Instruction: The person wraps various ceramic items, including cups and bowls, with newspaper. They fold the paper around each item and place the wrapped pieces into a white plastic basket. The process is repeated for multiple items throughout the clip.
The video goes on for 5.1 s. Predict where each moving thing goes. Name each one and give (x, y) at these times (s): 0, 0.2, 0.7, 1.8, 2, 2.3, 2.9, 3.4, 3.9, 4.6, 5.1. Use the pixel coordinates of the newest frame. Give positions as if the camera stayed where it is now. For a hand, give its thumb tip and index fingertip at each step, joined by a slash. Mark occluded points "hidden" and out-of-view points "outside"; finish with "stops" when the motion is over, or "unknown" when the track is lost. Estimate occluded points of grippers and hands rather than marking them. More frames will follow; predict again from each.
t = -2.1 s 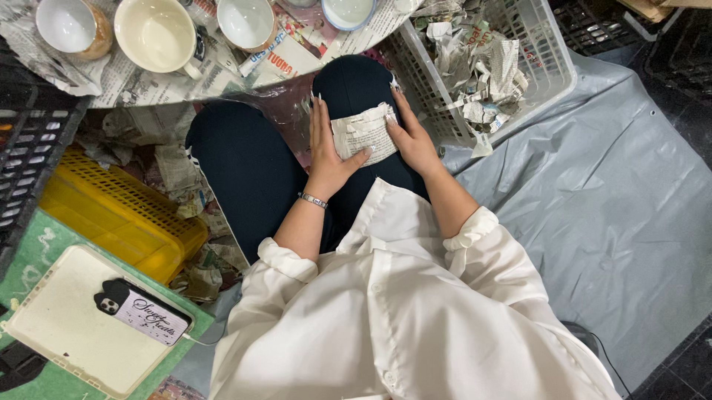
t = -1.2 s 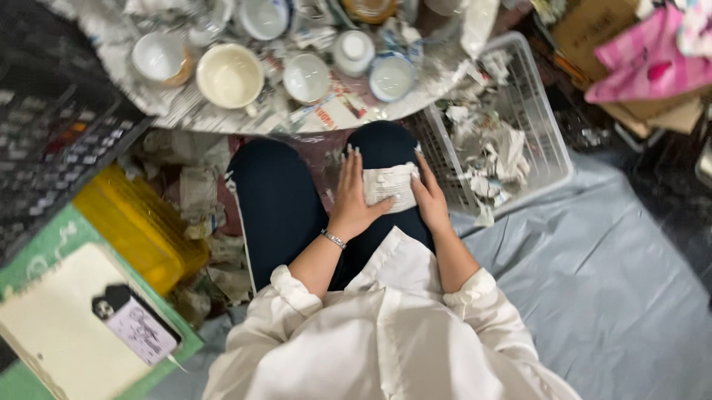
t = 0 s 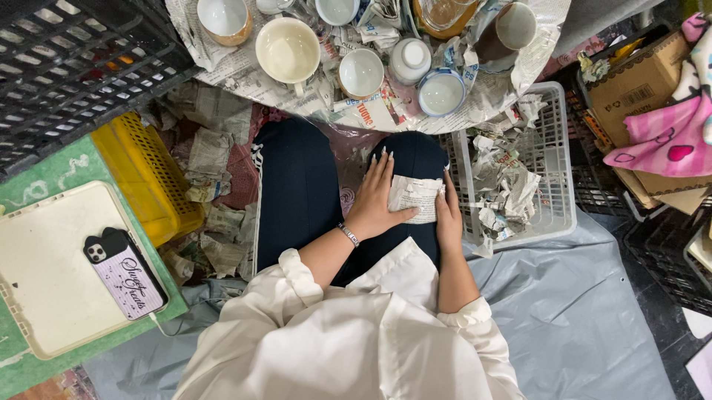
folded newspaper sheet: (416, 199) (416, 199) (416, 187) outside outside stops
crumpled newspaper scrap: (379, 24) (379, 24) (379, 24) (379, 24) (379, 24) (379, 24) outside outside outside (390, 8) (397, 2)
left hand: (416, 212)/(389, 155) (416, 213)/(389, 156) (409, 198)/(410, 149) outside outside (411, 0)/outside (404, 1)/outside outside outside outside outside
right hand: (439, 195)/(445, 173) (440, 195)/(446, 173) (437, 190)/(448, 163) outside outside outside outside outside (397, 24)/outside (391, 44)/outside (410, 24)/(404, 1)

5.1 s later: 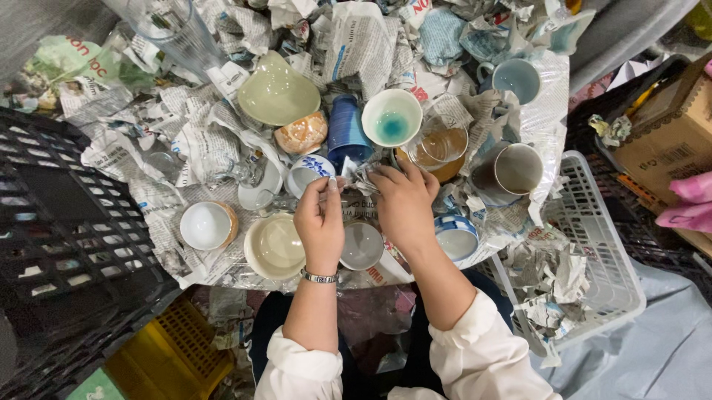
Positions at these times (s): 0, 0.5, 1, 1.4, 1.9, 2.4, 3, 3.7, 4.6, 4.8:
crumpled newspaper scrap: (363, 178) (376, 168) (357, 183) (351, 179) (354, 184) (353, 191) (357, 186) (354, 182) (383, 220) (391, 231)
newspaper-wrapped bundle: hidden hidden hidden hidden hidden hidden hidden hidden (350, 206) (331, 194)
left hand: (333, 185)/(335, 180) (341, 191)/(328, 168) (348, 192)/(326, 167) (332, 191)/(321, 177) (336, 185)/(316, 165) (320, 196)/(322, 184) (353, 205)/(347, 191) (382, 200)/(368, 171) (320, 214)/(349, 192) (311, 211)/(330, 192)
right hand: (381, 197)/(370, 174) (403, 177)/(405, 160) (390, 185)/(389, 167) (364, 198)/(374, 163) (372, 185)/(379, 166) (370, 194)/(372, 171) (386, 186)/(402, 153) (406, 48)/(413, 16) (377, 275)/(367, 267) (368, 262)/(363, 256)

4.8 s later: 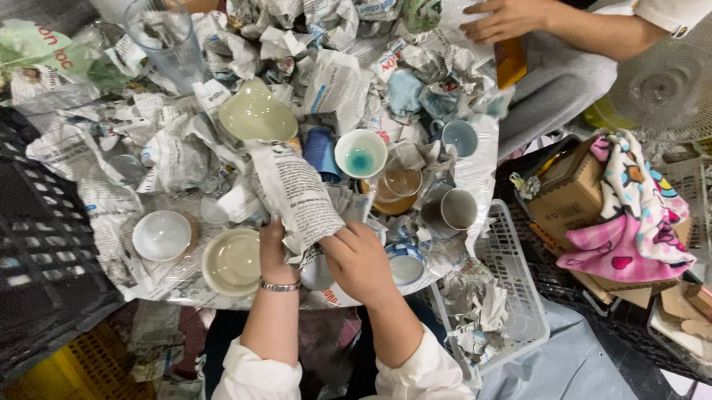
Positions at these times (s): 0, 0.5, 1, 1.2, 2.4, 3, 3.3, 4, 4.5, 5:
newspaper-wrapped bundle: (296, 197) (289, 196) (283, 212) (290, 206) (276, 197) (271, 208) (273, 212) (244, 210) (236, 223) (216, 214)
left hand: (276, 214)/(293, 201) (286, 223)/(275, 193) (243, 231)/(257, 187) (255, 225)/(270, 197) (242, 227)/(254, 199) (239, 234)/(247, 197) (244, 237)/(249, 192) (177, 232)/(197, 183) (160, 229)/(176, 184) (165, 216)/(179, 169)
right hand: (327, 251)/(323, 244) (322, 255)/(315, 241) (339, 250)/(341, 245) (341, 248)/(353, 231) (374, 196)/(375, 195) (325, 209)/(334, 195) (325, 212)/(331, 198) (322, 223)/(330, 194) (325, 237)/(321, 209) (362, 219)/(346, 172)

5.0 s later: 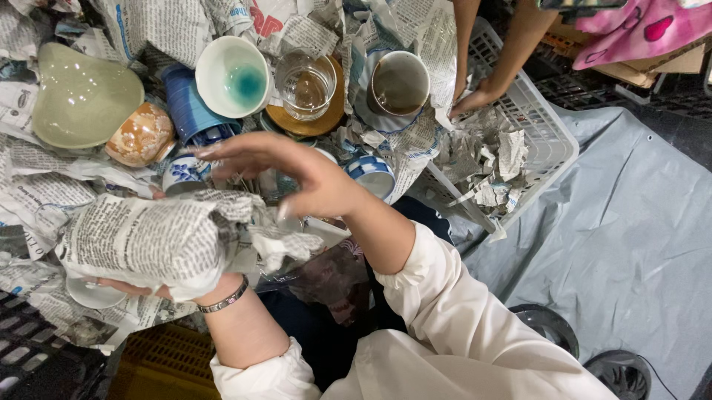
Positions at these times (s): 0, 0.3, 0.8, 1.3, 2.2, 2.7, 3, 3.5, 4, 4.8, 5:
newspaper-wrapped bundle: (150, 242) (164, 227) (179, 229) (190, 220) (230, 217) (202, 224) (212, 223) (228, 218) (205, 223) (235, 202) (221, 203)
left hand: (89, 283)/(70, 220) (126, 276)/(119, 214) (196, 261)/(112, 256) (171, 265)/(166, 209) (175, 267)/(187, 211) (184, 271)/(191, 218) (193, 269)/(201, 218) (185, 273)/(190, 223) (174, 284)/(177, 232) (253, 254)/(245, 213) (243, 245)/(239, 199)
right hand: (278, 211)/(228, 154) (239, 221)/(206, 174) (258, 230)/(209, 166) (243, 192)/(223, 144) (293, 179)/(270, 158) (267, 210)/(246, 186) (281, 190)/(272, 178) (274, 223)/(240, 145) (310, 138)/(300, 113) (289, 181)/(284, 173) (282, 193)/(267, 174)

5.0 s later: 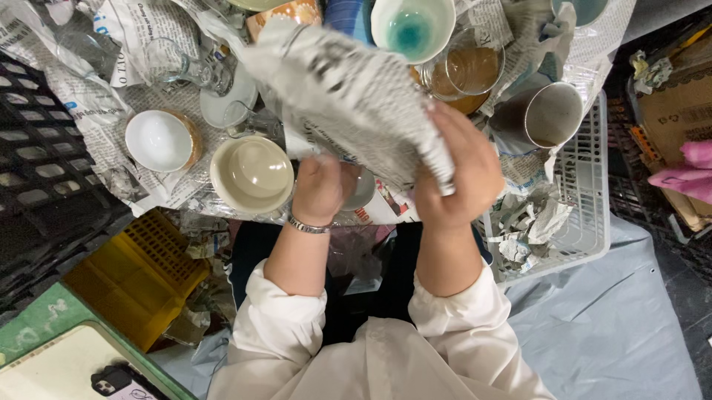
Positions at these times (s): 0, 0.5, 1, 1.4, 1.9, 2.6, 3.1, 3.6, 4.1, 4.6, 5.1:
newspaper-wrapped bundle: (347, 106) (334, 116) (343, 116) (361, 128) (344, 113) (360, 104) (370, 120) (367, 144) (385, 132) (352, 130) (351, 116)
left hand: (335, 161)/(345, 109) (298, 158)/(324, 108) (276, 154)/(304, 102) (254, 161)/(298, 106) (278, 160)/(317, 108) (298, 137)/(337, 104) (289, 151)/(331, 117) (360, 150)/(356, 122) (330, 147)/(373, 116) (336, 149)/(368, 117) (329, 141)/(353, 105)
right hand: (429, 141)/(434, 113) (404, 150)/(423, 100) (452, 121)/(464, 87) (487, 105)/(505, 69) (348, 296)/(344, 268) (354, 176)/(372, 135) (375, 165)/(447, 81) (381, 171)/(407, 86) (444, 103)/(454, 84) (429, 111)/(434, 81) (352, 160)/(398, 67)

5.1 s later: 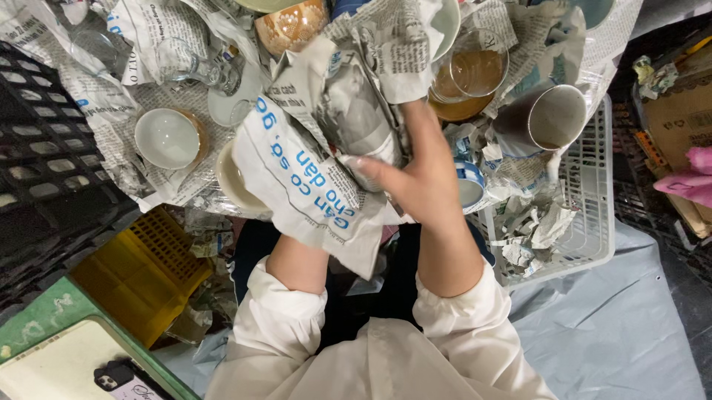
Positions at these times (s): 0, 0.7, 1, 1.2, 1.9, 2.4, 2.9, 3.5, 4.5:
newspaper-wrapped bundle: (350, 122) (364, 118) (360, 108) (405, 89) (384, 92) (377, 82) (353, 110) (392, 112) (402, 140)
left hand: (330, 147)/(353, 112) (337, 153)/(351, 121) (320, 174)/(327, 140) (337, 170)/(337, 136) (392, 166)/(395, 137) (366, 154)/(373, 126) (358, 159)/(334, 123) (345, 161)/(310, 117) (344, 121)/(328, 51)
right hand: (352, 165)/(395, 75) (369, 156)/(402, 87) (410, 125)/(450, 83) (460, 118)/(487, 89) (416, 147)/(434, 99) (415, 140)/(436, 90) (404, 165)/(451, 100) (477, 111)/(465, 92) (474, 121)/(453, 98)

